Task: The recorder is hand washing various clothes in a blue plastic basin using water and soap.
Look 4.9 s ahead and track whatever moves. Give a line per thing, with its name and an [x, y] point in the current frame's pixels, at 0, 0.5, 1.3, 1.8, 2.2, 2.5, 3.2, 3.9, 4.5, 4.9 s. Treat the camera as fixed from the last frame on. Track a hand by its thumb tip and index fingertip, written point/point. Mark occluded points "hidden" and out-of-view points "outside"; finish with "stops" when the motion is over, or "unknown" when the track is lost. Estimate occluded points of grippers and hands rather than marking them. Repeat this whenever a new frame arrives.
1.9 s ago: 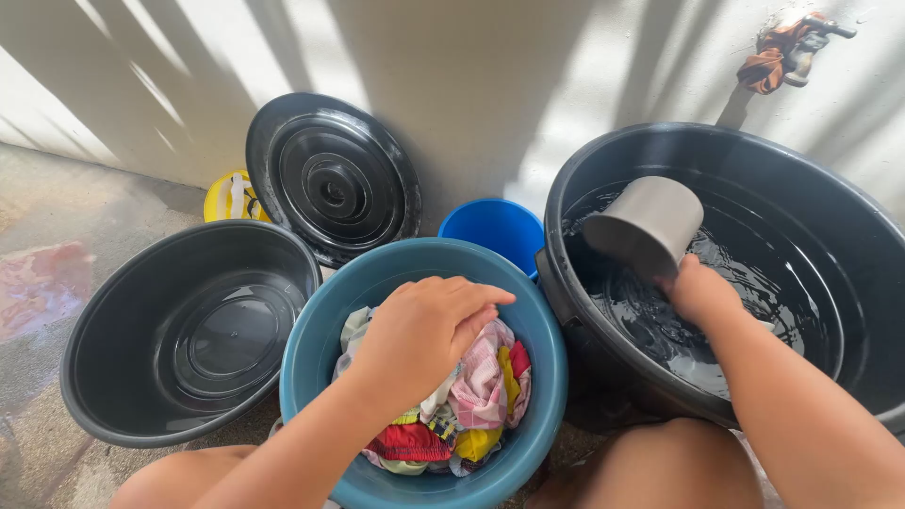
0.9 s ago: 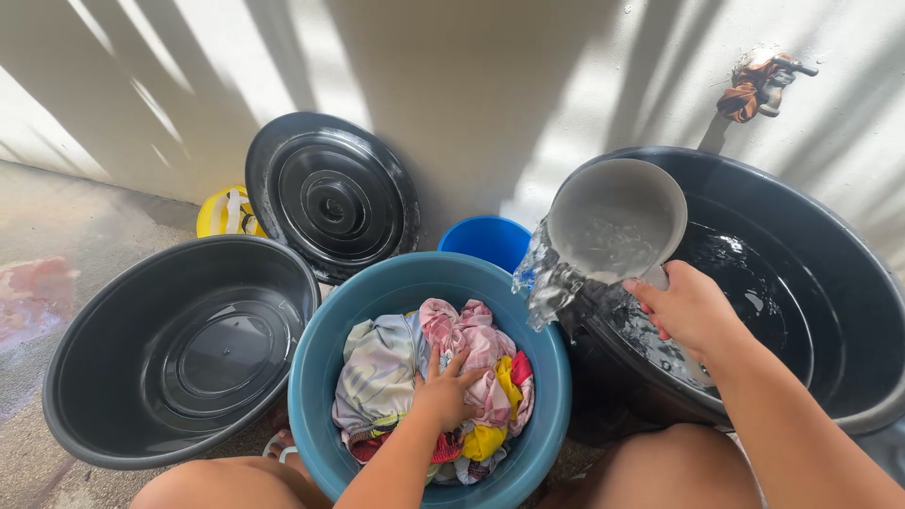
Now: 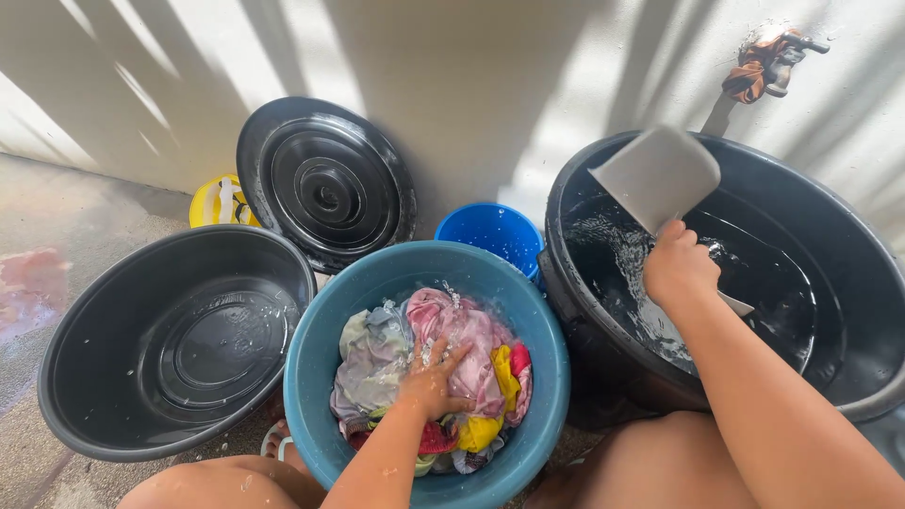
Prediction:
gray plastic water dipper: [658, 180] [592, 270] [591, 198] [602, 159] [601, 271] [585, 270] [602, 204] [577, 167] [592, 286] [619, 204]
left hand: [470, 414]/[469, 345] [470, 412]/[464, 345] [454, 333]/[448, 326] [461, 328]/[452, 317] [576, 280]/[576, 249] [574, 285]/[573, 275] [486, 316]/[485, 295] [460, 306]/[451, 301] [579, 293]/[575, 269] [532, 287]/[522, 255]
right hand: [660, 256]/[674, 239] [602, 304]/[606, 312] [608, 265]/[638, 258] [613, 246]/[632, 240] [623, 324]/[625, 319] [591, 304]/[600, 314] [623, 279]/[641, 268] [591, 260]/[610, 253] [601, 327]/[604, 335] [617, 257]/[618, 264]

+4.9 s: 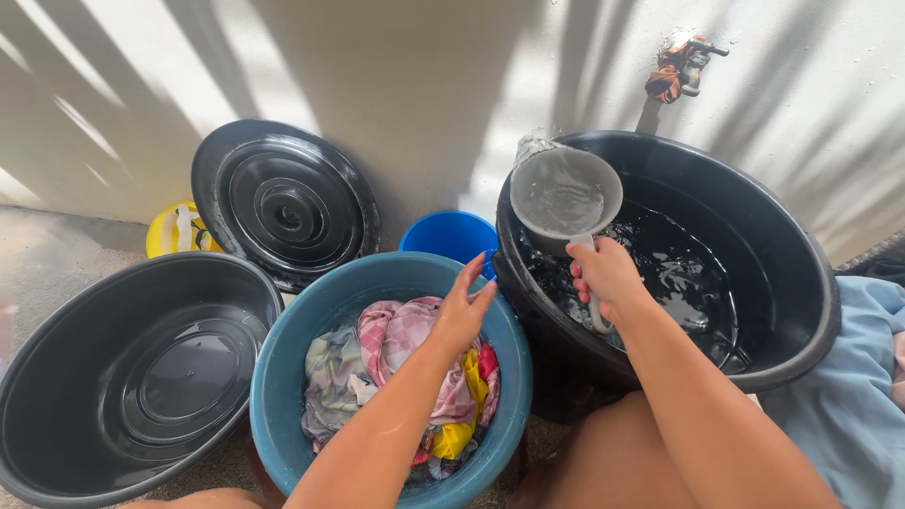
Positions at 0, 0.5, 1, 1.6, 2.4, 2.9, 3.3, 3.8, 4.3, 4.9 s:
gray plastic water dipper: [567, 198] [528, 185] [527, 159] [562, 294] [565, 199] [502, 206] [567, 152] [557, 290] [562, 235] [540, 200]
left hand: [493, 283]/[482, 254] [434, 313]/[434, 310] [418, 306]/[414, 307] [550, 297]/[531, 260] [460, 294]/[450, 287] [433, 304]/[428, 301] [443, 285]/[436, 286] [543, 295]/[531, 257] [532, 297]/[523, 259] [427, 316]/[430, 321]
right hand: [569, 248]/[572, 255] [549, 249]/[577, 230] [550, 247]/[562, 238] [572, 310]/[577, 304] [588, 261]/[596, 260] [545, 291]/[566, 278] [581, 240]/[595, 215] [570, 320]/[575, 315] [574, 270]/[576, 276] [561, 273]/[585, 258]

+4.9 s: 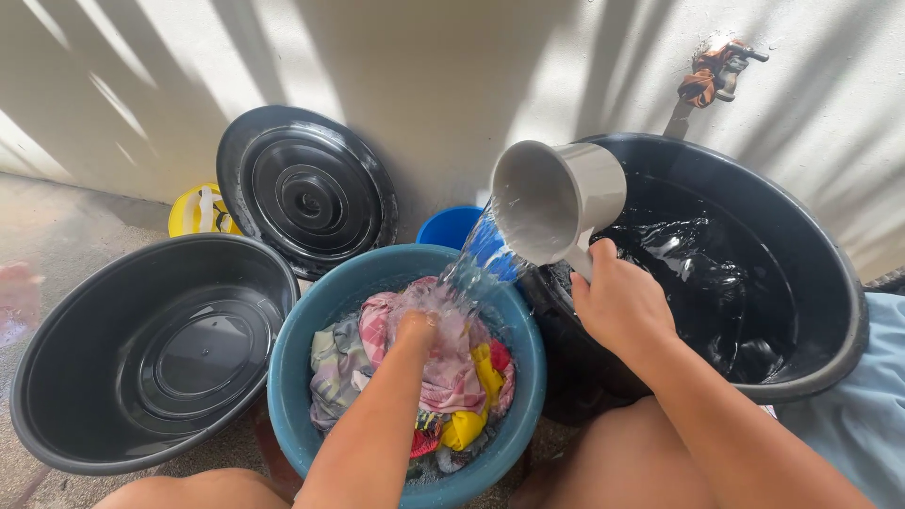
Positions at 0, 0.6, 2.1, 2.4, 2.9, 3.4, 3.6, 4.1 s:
gray plastic water dipper: [557, 201] [616, 177] [545, 200] [490, 203] [579, 266] [575, 263] [607, 229] [546, 212]
left hand: [435, 311]/[438, 316] [457, 283]/[439, 281] [454, 303]/[447, 303] [435, 311]/[427, 320] [558, 286]/[528, 239] [547, 288]/[519, 243] [535, 291]/[519, 248] [455, 296]/[456, 294]
right hand: [575, 275]/[599, 260] [621, 255]/[627, 241] [572, 276]/[594, 265] [536, 286]/[552, 281] [588, 304]/[590, 302] [584, 290]/[585, 298] [602, 273]/[605, 280] [570, 289]/[591, 276]

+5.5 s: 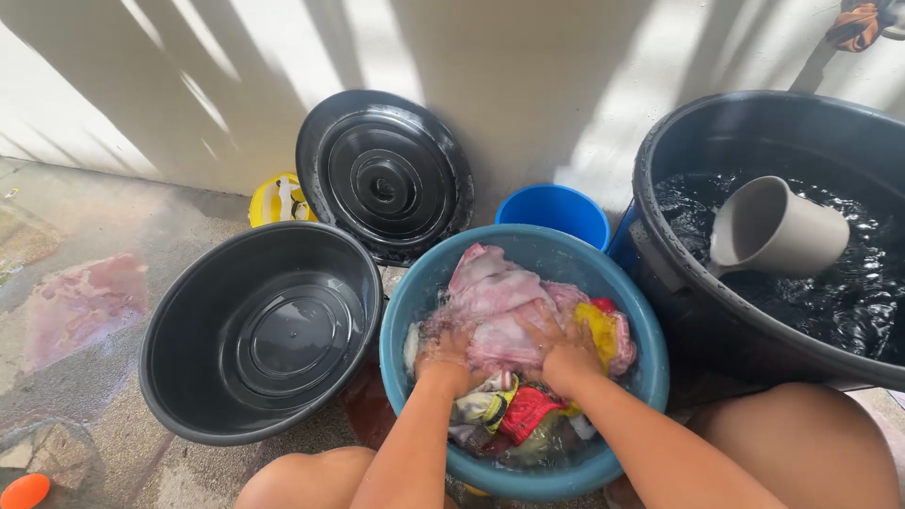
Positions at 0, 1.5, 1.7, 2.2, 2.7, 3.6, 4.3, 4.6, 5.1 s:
pink argyle-patterned garment: [495, 308] [520, 347] [514, 360] [493, 322] [504, 320] [550, 305] [499, 323] [528, 313] [521, 367]
left hand: [494, 375]/[468, 323] [595, 357]/[562, 371] [473, 295]/[454, 311] [471, 295]/[486, 302] [466, 286]/[462, 278] [422, 285]/[425, 272] [495, 362]/[485, 327] [483, 343]/[472, 335] [509, 304]/[491, 332]
right hand: [524, 375]/[515, 318] [526, 320]/[500, 321] [513, 314]/[499, 314] [498, 330]/[499, 322] [522, 301]/[503, 298] [621, 231]/[594, 230] [526, 357]/[513, 327] [570, 263]/[557, 251] [507, 321]/[492, 326]

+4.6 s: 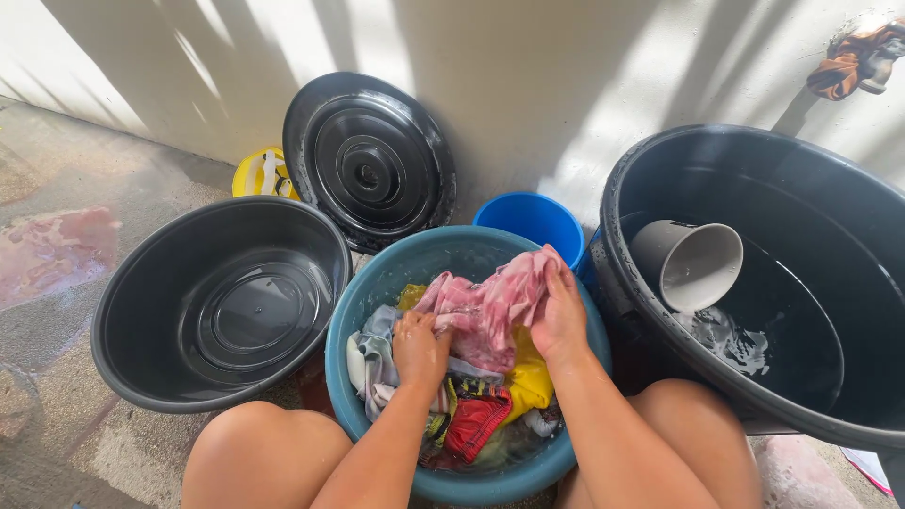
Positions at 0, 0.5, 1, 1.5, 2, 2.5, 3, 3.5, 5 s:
pink argyle-patterned garment: [488, 308] [477, 363] [474, 332] [469, 329] [483, 318] [476, 308] [477, 310] [477, 303] [465, 295]
left hand: [453, 338]/[443, 330] [480, 302]/[459, 328] [437, 279]/[421, 290] [463, 363]/[449, 320] [455, 285]/[445, 275] [440, 332]/[425, 321] [362, 249]/[367, 252] [449, 329]/[414, 288] [378, 258]/[379, 270]
right hand: [545, 268]/[535, 256] [479, 319]/[463, 323] [513, 275]/[499, 286] [495, 364]/[479, 325] [539, 266]/[535, 243] [512, 273]/[506, 260] [582, 244]/[549, 246] [548, 255]/[539, 245] [584, 245]/[515, 243]

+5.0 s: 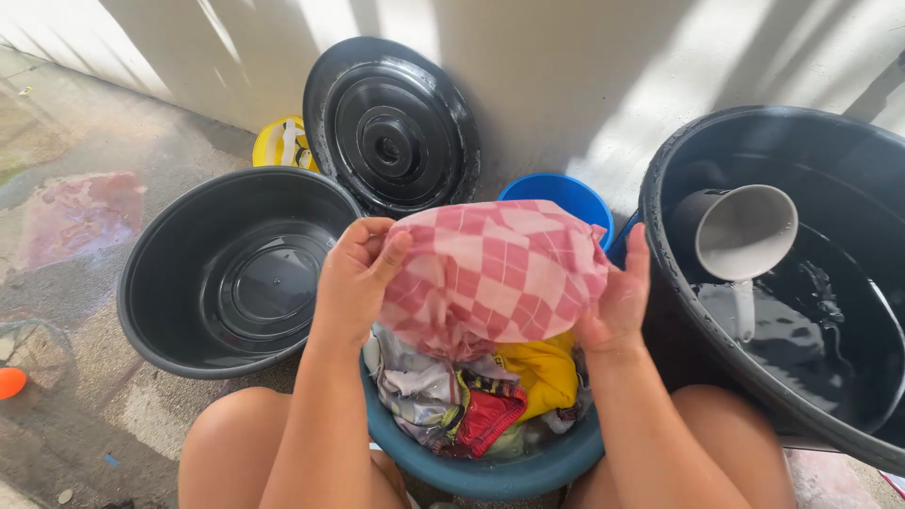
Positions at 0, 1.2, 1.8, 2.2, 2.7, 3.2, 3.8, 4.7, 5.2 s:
pink argyle-patterned garment: [492, 277] [478, 321] [503, 320] [519, 294] [479, 297] [466, 304] [483, 316] [455, 319] [479, 322]
left hand: [402, 233]/[402, 246] [576, 352]/[533, 369] [465, 321]/[457, 319] [472, 330]/[472, 306] [426, 259]/[412, 255] [480, 351]/[465, 301] [469, 302]/[441, 270] [394, 250]/[398, 259] [463, 333]/[451, 300]
right hand: [625, 230]/[548, 224] [525, 328]/[503, 323] [568, 240]/[544, 246] [547, 248]/[552, 205] [588, 228]/[552, 223] [500, 322]/[527, 296] [523, 284]/[510, 273] [495, 327]/[516, 327] [507, 327]/[518, 310]

